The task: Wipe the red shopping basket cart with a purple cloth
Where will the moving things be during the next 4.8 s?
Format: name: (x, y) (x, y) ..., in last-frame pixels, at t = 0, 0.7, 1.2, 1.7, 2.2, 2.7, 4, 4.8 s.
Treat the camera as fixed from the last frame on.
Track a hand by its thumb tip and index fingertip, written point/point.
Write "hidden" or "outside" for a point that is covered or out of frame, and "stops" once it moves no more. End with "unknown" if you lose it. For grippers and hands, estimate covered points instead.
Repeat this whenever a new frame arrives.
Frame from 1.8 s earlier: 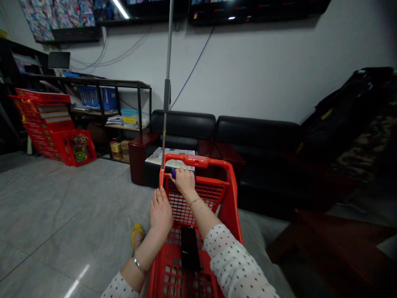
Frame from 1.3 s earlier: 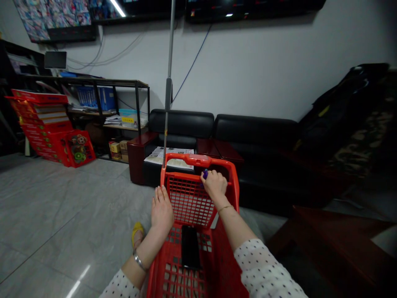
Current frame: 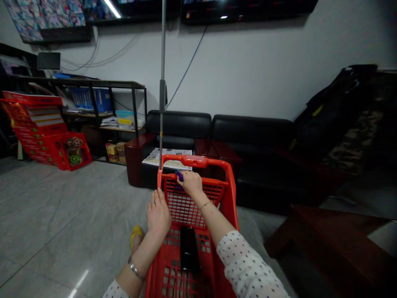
purple cloth: (180, 176) (169, 175) (171, 174) (168, 173) (199, 181) (180, 178) (227, 187) (225, 233)
right hand: (179, 177)/(181, 175) (163, 179)/(168, 172) (171, 175)/(172, 172) (165, 174)/(171, 170) (200, 183)/(201, 179) (179, 179)/(180, 174) (229, 186)/(230, 181) (228, 228)/(224, 217)

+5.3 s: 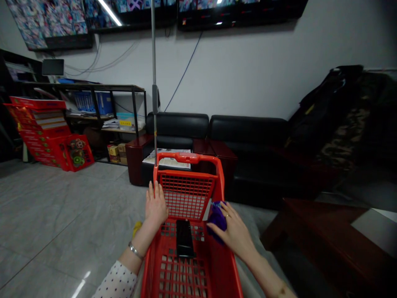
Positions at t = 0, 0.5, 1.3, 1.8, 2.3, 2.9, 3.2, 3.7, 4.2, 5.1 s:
purple cloth: (216, 221) (214, 210) (221, 247) (226, 283) outside (214, 219) (212, 202) (210, 174) (195, 166) (192, 168)
left hand: (165, 206)/(162, 185) (166, 205)/(164, 185) (170, 211)/(171, 198) (168, 210)/(169, 197) (168, 210)/(170, 197) (167, 210)/(170, 195) (168, 213)/(172, 195) (169, 186)/(161, 171) (168, 184)/(160, 170) (166, 183)/(162, 171)
right hand: (211, 224)/(215, 208) (212, 210)/(211, 205) (215, 241)/(215, 235) (215, 289)/(213, 272) outside (212, 223)/(211, 214) (213, 201)/(209, 194) (210, 173)/(211, 170) (194, 162)/(199, 163) (190, 168)/(194, 167)

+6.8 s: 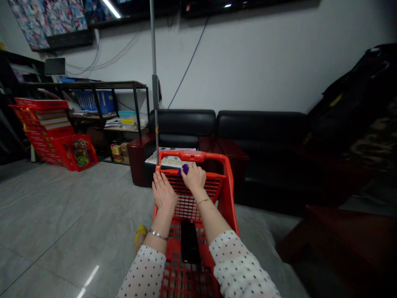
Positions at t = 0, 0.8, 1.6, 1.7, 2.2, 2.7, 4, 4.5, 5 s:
purple cloth: (184, 170) (202, 169) (205, 171) (204, 170) (204, 171) (206, 170) (190, 174) (207, 175) (199, 173)
left hand: (170, 188)/(161, 173) (169, 189)/(161, 173) (171, 189)/(164, 173) (172, 189)/(164, 173) (185, 184)/(180, 167) (181, 184)/(181, 168) (177, 187)/(178, 171) stops
right hand: (185, 168)/(190, 168) (200, 168)/(202, 169) (204, 170)/(208, 169) (203, 170)/(207, 170) (203, 170)/(208, 170) (202, 170)/(207, 170) (191, 176)/(194, 173) (206, 175)/(209, 173) (198, 174)/(201, 173)

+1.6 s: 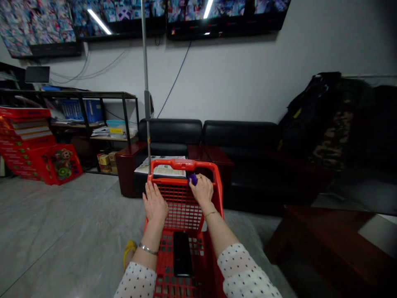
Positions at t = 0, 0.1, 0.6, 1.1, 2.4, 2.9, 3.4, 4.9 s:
purple cloth: (194, 179) (193, 178) (193, 179) (194, 178) (179, 183) (195, 183) (188, 181) (194, 180)
left hand: (161, 199)/(154, 183) (162, 199)/(154, 184) (175, 193)/(170, 176) (171, 193)/(171, 177) (168, 197)/(168, 180) (168, 197)/(168, 180) (167, 196)/(169, 180) (170, 189)/(168, 180)
right hand: (192, 179)/(196, 177) (192, 179)/(196, 178) (192, 179)/(196, 178) (191, 178)/(195, 178) (180, 185)/(183, 181) (195, 183)/(197, 181) (187, 182)/(190, 181) (192, 182)/(196, 181)

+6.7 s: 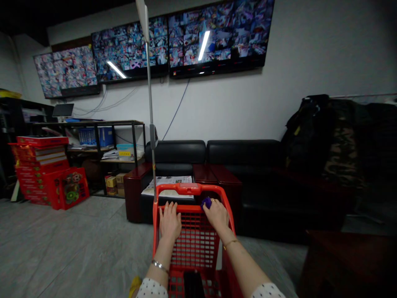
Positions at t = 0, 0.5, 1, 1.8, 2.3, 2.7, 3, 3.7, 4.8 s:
purple cloth: (207, 203) (198, 205) (190, 206) (208, 203) (202, 204) (192, 204) (207, 203) (199, 203) (204, 203)
right hand: (205, 204)/(209, 204) (198, 207)/(200, 205) (191, 206)/(193, 205) (206, 204)/(211, 204) (201, 206)/(204, 205) (191, 205)/(195, 205) (206, 205)/(210, 204) (197, 203)/(203, 204) (203, 204)/(208, 204)

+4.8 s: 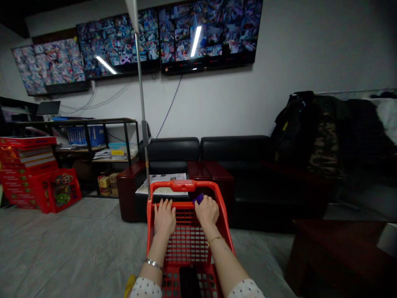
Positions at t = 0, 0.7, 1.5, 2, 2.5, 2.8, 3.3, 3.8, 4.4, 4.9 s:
purple cloth: (199, 199) (183, 204) (222, 223) (215, 200) (213, 198) (219, 219) (215, 203) (217, 208) (215, 196) (219, 209)
right hand: (198, 200)/(203, 199) (183, 206)/(185, 201) (219, 237)/(219, 221) (214, 213)/(214, 199) (212, 204)/(216, 189) (217, 231)/(218, 211) (215, 208)/(215, 196) (215, 216)/(213, 205) (216, 196)/(214, 191) (218, 221)/(212, 209)

